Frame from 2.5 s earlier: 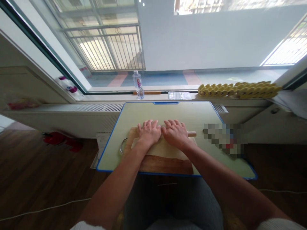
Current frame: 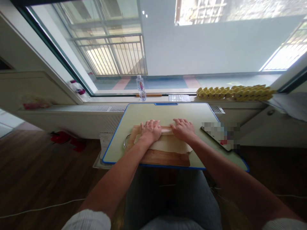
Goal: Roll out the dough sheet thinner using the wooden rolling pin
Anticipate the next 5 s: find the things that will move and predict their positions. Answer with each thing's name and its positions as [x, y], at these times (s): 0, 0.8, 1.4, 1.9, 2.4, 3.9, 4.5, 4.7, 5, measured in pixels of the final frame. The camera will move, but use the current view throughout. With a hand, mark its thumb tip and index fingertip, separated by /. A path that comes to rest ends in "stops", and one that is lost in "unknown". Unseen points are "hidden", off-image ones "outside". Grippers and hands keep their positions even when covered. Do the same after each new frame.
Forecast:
wooden rolling pin: [167, 131] [166, 127] [167, 131] [166, 129] [166, 130] [165, 128] [167, 134] [168, 136] [160, 140]
left hand: [159, 126]/[159, 121] [158, 118]/[157, 115] [160, 126]/[160, 122] [160, 122]/[161, 121] [161, 123]/[161, 120] [160, 119]/[160, 116] [165, 132]/[163, 126] [165, 140]/[165, 133] [151, 143]/[152, 139]
right hand: [172, 124]/[173, 119] [169, 114]/[172, 113] [172, 123]/[173, 119] [170, 120]/[173, 117] [170, 121]/[172, 118] [167, 118]/[170, 114] [171, 130]/[174, 125] [171, 138]/[173, 132] [162, 142]/[164, 137]

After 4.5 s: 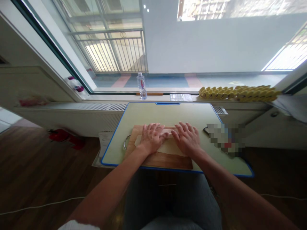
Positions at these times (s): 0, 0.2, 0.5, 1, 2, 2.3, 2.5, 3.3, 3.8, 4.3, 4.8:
wooden rolling pin: [169, 135] [169, 137] [162, 142] [147, 140] [146, 136] [146, 135] [146, 141] [146, 137] [146, 137] [146, 131] [146, 130]
left hand: [167, 133]/[164, 127] [167, 142]/[166, 135] [152, 145]/[153, 140] [139, 140]/[139, 133] [139, 131]/[138, 125] [139, 131]/[138, 125] [140, 137]/[139, 129] [140, 133]/[139, 127] [141, 135]/[140, 127] [140, 126]/[139, 121] [141, 123]/[140, 118]
right hand: [173, 131]/[175, 125] [173, 140]/[175, 133] [163, 144]/[165, 139] [150, 129]/[152, 123] [147, 124]/[151, 119] [147, 124]/[151, 119] [148, 130]/[151, 124] [149, 128]/[150, 122] [148, 130]/[150, 124] [145, 122]/[149, 116] [144, 118]/[148, 113]

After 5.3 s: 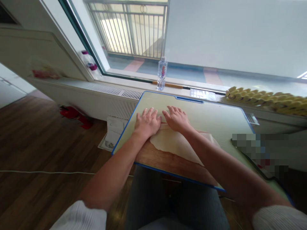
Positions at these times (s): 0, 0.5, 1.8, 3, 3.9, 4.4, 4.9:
wooden rolling pin: [163, 126] [164, 145] [207, 147] [212, 125] [193, 119] [195, 123] [198, 123]
pale dough sheet: [178, 143] [178, 143] [188, 146] [199, 149] [189, 152] [186, 152] [187, 154]
left hand: [160, 118]/[158, 113] [159, 150]/[161, 138] [166, 136]/[165, 131] [184, 130]/[179, 130] [159, 137]/[155, 135] [149, 142]/[151, 136] [146, 143]/[149, 135]
right hand: [164, 113]/[167, 108] [169, 155]/[171, 140] [213, 163]/[212, 159] [211, 139]/[212, 141] [200, 135]/[201, 134] [203, 138]/[202, 137] [205, 139]/[203, 137]

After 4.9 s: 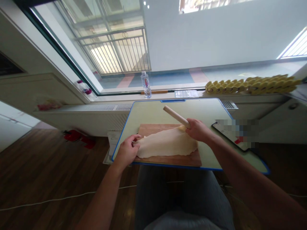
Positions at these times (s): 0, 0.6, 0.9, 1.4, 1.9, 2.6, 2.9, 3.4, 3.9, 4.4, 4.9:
wooden rolling pin: [179, 118] [179, 121] [175, 121] [156, 136] [159, 137] [162, 136] stops
left hand: [138, 144]/[140, 137] [156, 147]/[156, 138] [156, 148]/[154, 139] [140, 143]/[140, 135] [155, 140]/[152, 137] [152, 132]/[153, 125] [153, 130]/[153, 123] [154, 130]/[154, 123] [155, 133]/[154, 126] [154, 128]/[153, 121] [155, 134]/[154, 127]
right hand: [187, 130]/[185, 129] [187, 130]/[186, 129] [182, 130]/[183, 128] [167, 138]/[164, 135] [168, 139]/[164, 134] [164, 125]/[165, 119] [164, 125]/[165, 119] [164, 126]/[166, 120] [166, 130]/[168, 123] [163, 125]/[166, 118] [166, 131]/[168, 127]

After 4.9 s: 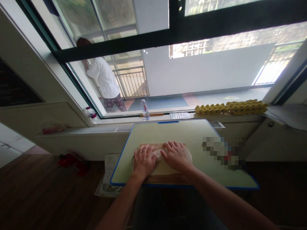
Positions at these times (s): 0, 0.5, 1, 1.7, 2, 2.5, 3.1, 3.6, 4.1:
left hand: [154, 153]/[153, 147] [153, 146]/[151, 140] [153, 153]/[153, 146] [153, 150]/[152, 144] [153, 150]/[153, 144] [152, 144]/[152, 138] [153, 145]/[152, 140] [153, 143]/[152, 138] [154, 149]/[153, 144]
right hand: [163, 150]/[165, 147] [159, 143]/[162, 137] [164, 150]/[164, 143] [163, 146]/[163, 140] [163, 146]/[163, 141] [160, 140]/[162, 135] [161, 142]/[162, 137] [159, 139]/[161, 135] [163, 146]/[163, 141]

